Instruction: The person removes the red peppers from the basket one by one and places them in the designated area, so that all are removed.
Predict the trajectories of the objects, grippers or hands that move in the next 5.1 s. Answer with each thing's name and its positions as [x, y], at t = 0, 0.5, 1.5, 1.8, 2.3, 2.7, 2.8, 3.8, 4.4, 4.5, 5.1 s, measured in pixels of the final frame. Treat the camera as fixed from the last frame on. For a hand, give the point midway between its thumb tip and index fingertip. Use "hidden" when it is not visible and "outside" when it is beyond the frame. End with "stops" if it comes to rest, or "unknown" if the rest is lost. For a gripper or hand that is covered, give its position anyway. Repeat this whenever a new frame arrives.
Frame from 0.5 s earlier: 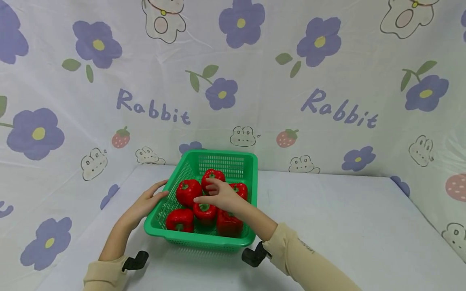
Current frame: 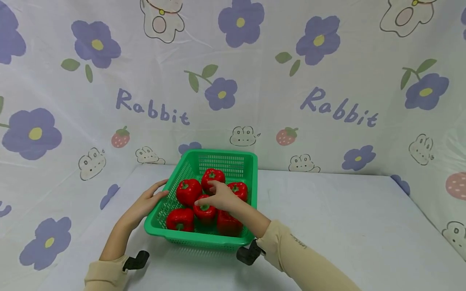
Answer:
red bell pepper: [205, 210] [205, 209] [204, 208] [205, 208] [210, 199] [219, 190] [221, 188] [264, 179] [286, 192] [288, 194] [290, 201]
right hand: [209, 187] [208, 193] [208, 201] [208, 198] [214, 190] [222, 181] [224, 179] [265, 171] [286, 183] [287, 185] [288, 191]

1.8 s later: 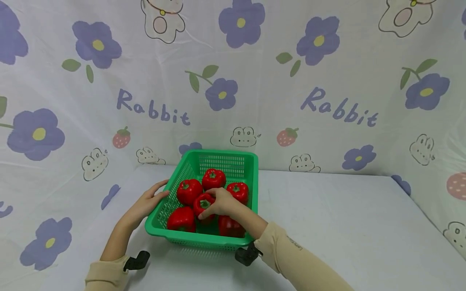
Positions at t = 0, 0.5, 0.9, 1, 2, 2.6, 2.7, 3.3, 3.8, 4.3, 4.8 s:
red bell pepper: [206, 208] [211, 198] [220, 189] [222, 188] [264, 179] [286, 192] [288, 194] [290, 201] [289, 202] [287, 202] [285, 202]
right hand: [209, 198] [215, 190] [223, 180] [225, 179] [266, 171] [286, 183] [288, 184] [289, 191] [287, 191] stops

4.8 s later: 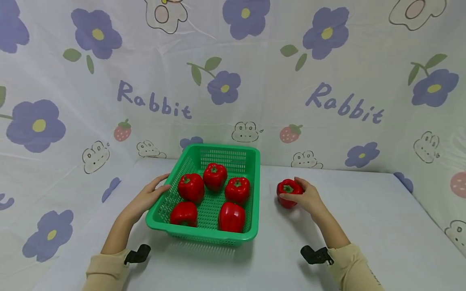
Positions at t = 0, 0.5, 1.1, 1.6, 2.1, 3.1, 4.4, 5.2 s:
right hand: [288, 182] [288, 179] [288, 171] [281, 165] [269, 162] [246, 164] [234, 176] [236, 180]

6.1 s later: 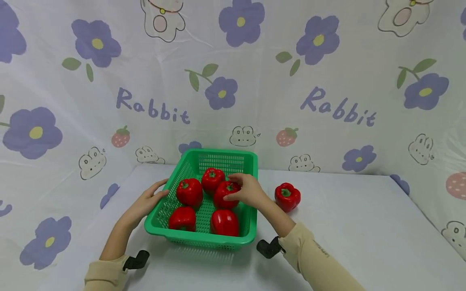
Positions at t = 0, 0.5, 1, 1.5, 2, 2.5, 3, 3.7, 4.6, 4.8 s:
red bell pepper: [227, 195] [231, 188] [245, 179] [273, 171] [301, 172] [321, 184] [322, 197] [319, 199] [315, 198] [315, 198]
right hand: [231, 183] [238, 175] [253, 169] [280, 163] [307, 163] [324, 174] [324, 184] [320, 185] stops

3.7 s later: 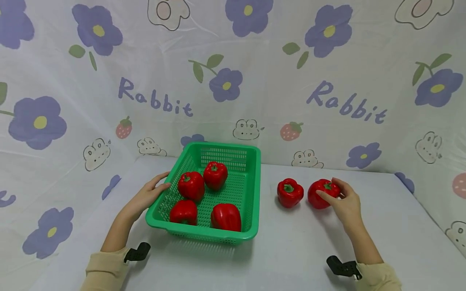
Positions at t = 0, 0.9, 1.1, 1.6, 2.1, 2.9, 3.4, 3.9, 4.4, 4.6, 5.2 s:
right hand: [323, 180] [321, 180] [321, 180] [323, 178] [326, 173] [306, 160] [281, 159] [259, 167] [242, 176] [238, 179] [229, 190]

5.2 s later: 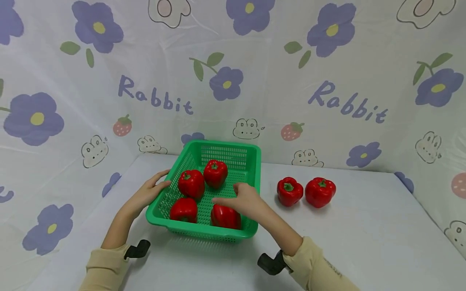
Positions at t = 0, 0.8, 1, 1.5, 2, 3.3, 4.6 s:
red bell pepper: [226, 217] [225, 214] [223, 212] [217, 209] [220, 198] [281, 175] [361, 187]
right hand: [229, 188] [222, 208] [221, 208] [221, 201] [225, 187] [282, 168] [357, 179]

